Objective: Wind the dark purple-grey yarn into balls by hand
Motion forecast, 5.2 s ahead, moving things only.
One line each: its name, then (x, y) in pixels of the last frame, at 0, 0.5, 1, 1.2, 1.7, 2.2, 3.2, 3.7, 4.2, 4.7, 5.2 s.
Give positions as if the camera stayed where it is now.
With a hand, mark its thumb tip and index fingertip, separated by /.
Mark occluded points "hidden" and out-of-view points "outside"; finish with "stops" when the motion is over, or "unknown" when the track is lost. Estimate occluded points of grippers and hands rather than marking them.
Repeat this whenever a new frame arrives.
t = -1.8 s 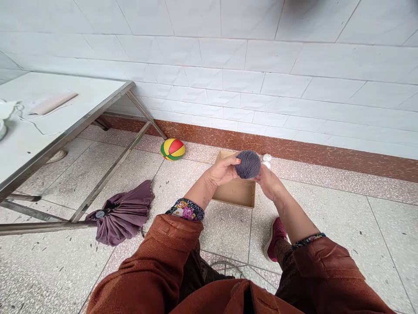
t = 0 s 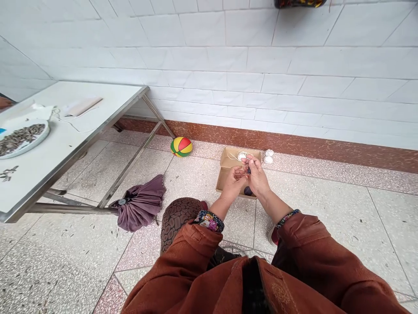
small oblong purple-grey yarn bundle: (248, 170) (243, 192) (244, 208) (245, 218) (244, 233) (236, 221) (241, 229) (233, 208) (231, 173) (240, 173) (240, 181)
left hand: (248, 177)/(242, 168) (246, 198)/(242, 191) (243, 219)/(241, 209) (244, 227)/(245, 218) (248, 258)/(249, 236) (235, 228)/(235, 217) (245, 238)/(238, 222) (237, 215)/(231, 206) (235, 178)/(227, 171) (242, 179)/(235, 166) (243, 185)/(237, 178)
right hand: (251, 159)/(247, 157) (248, 191)/(240, 181) (245, 215)/(240, 212) (256, 225)/(247, 219) (248, 223)/(244, 226) (238, 236)/(238, 240) (247, 206)/(247, 208) (242, 248)/(236, 242) (234, 191)/(232, 194) (245, 162)/(245, 167) (247, 169)/(246, 173)

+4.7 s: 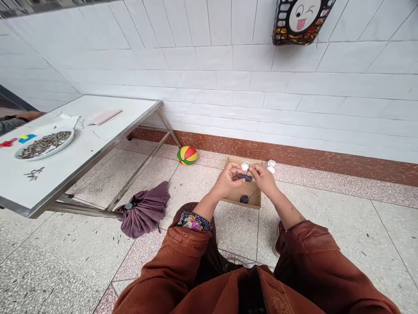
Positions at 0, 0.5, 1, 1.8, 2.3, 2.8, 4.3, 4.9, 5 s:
left hand: (246, 182)/(240, 171) (247, 188)/(242, 182) (245, 178)/(240, 175) (243, 176)/(240, 173) (246, 178)/(241, 174) (249, 184)/(245, 179) (241, 178)/(236, 170) stops
right hand: (249, 168)/(249, 173) (251, 174)/(250, 178) (240, 191)/(240, 194) (241, 188)/(241, 192) (247, 178)/(246, 181) (252, 175)/(250, 179) (242, 186)/(242, 191) (241, 181)/(241, 185) (239, 185)/(240, 190)

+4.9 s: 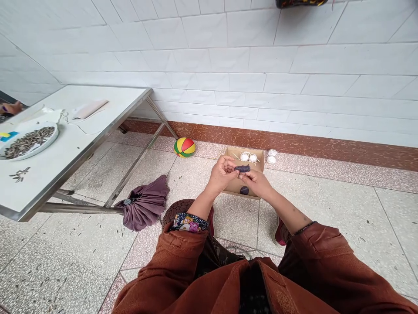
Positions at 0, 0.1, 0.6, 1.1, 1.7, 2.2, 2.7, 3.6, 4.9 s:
small oblong purple-grey yarn bundle: (242, 168) (240, 167) (247, 176) (240, 173) (237, 169) (244, 172) (244, 172) (240, 169) (246, 175)
left hand: (240, 173)/(233, 161) (237, 172)/(232, 161) (243, 179)/(241, 165) (237, 177)/(240, 165) (235, 174)/(235, 161) (242, 177)/(244, 171) (246, 175)/(242, 170) (243, 173)/(238, 168) (248, 179)/(245, 173)
right hand: (240, 176)/(240, 179) (237, 180)/(238, 185) (250, 165)/(249, 169) (247, 172)/(245, 175) (237, 183)/(237, 188) (248, 168)/(246, 173) (249, 166)/(248, 172) (243, 174)/(241, 178) (255, 162)/(254, 169)

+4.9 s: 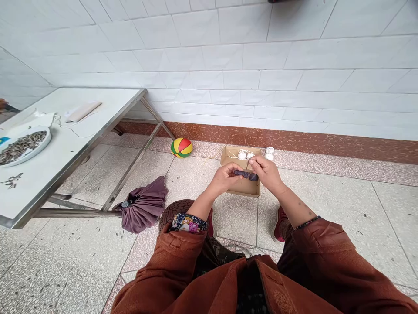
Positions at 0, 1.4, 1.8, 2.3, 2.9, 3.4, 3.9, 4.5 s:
small oblong purple-grey yarn bundle: (242, 174) (236, 169) (245, 174) (237, 166) (237, 165) (249, 177) (242, 169) (237, 165)
left hand: (245, 178)/(241, 172) (238, 174)/(237, 168) (247, 180)/(244, 172) (238, 169)/(236, 165) (238, 169)/(232, 165) (248, 180)/(245, 176) (242, 173)/(238, 168) (236, 168)/(231, 165)
right hand: (251, 161)/(250, 167) (237, 185)/(237, 188) (248, 167)/(246, 171) (237, 183)/(235, 185) (234, 186)/(234, 189) (256, 159)/(254, 167) (237, 184)/(238, 188) (234, 180)/(234, 185)

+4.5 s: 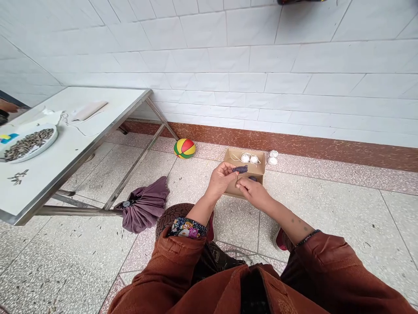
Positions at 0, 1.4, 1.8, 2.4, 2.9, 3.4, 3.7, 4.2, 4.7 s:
small oblong purple-grey yarn bundle: (240, 169) (250, 182) (241, 171) (247, 177) (241, 178) (239, 173) (244, 180) (243, 177) (243, 175)
left hand: (240, 173)/(235, 169) (247, 187)/(245, 171) (239, 177)/(234, 163) (244, 181)/(241, 166) (239, 183)/(242, 168) (237, 177)/(235, 164) (239, 184)/(243, 170) (241, 181)/(244, 173) (245, 178)/(245, 172)
right hand: (237, 185)/(237, 190) (248, 167)/(247, 171) (234, 189)/(234, 194) (247, 173)/(246, 178) (247, 177)/(245, 179) (237, 187)/(238, 192) (248, 173)/(247, 177) (247, 170)/(247, 175) (248, 170)/(246, 173)

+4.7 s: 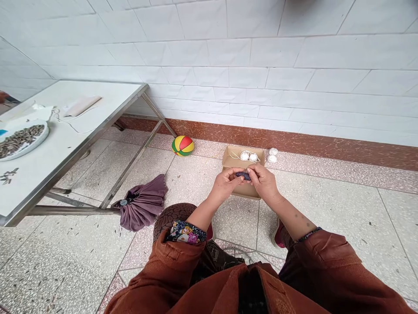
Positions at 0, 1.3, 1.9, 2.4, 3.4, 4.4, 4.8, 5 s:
small oblong purple-grey yarn bundle: (243, 175) (236, 172) (246, 180) (236, 170) (242, 177) (246, 180) (238, 172) (246, 178)
left hand: (245, 178)/(246, 172) (238, 175)/(235, 170) (247, 184)/(245, 177) (237, 175)/(235, 169) (243, 180)/(241, 175) (245, 184)/(244, 177) (240, 177)/(237, 171) (243, 181)/(241, 176)
right hand: (248, 169)/(246, 173) (234, 189)/(234, 194) (250, 171)/(249, 176) (238, 189)/(236, 192) (249, 174)/(247, 178) (251, 170)/(248, 174) (237, 191)/(236, 194) (252, 173)/(249, 176)

